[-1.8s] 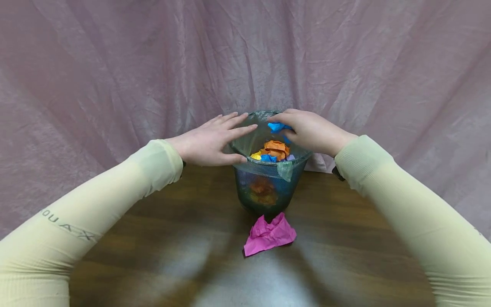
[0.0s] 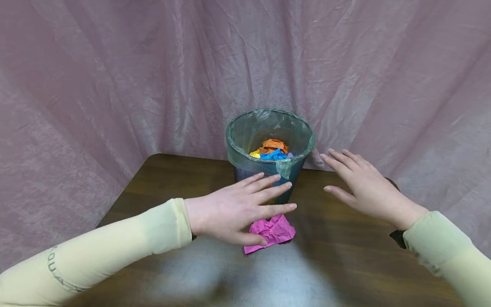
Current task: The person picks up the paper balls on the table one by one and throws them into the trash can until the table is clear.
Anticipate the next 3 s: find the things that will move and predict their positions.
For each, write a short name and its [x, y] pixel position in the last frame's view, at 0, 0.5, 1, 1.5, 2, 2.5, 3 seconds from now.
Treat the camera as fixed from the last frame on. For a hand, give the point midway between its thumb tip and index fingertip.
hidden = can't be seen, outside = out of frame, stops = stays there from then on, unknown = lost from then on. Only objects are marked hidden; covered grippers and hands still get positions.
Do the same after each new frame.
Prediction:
pink crumpled paper: [272, 232] [272, 232] [279, 233] [282, 238] [275, 244] [267, 247] [266, 245]
left hand: [277, 223] [271, 237] [276, 240] [278, 241] [271, 243] [265, 243] [266, 242]
right hand: [321, 173] [312, 214] [304, 229] [301, 234] [299, 238] [299, 240] [303, 234]

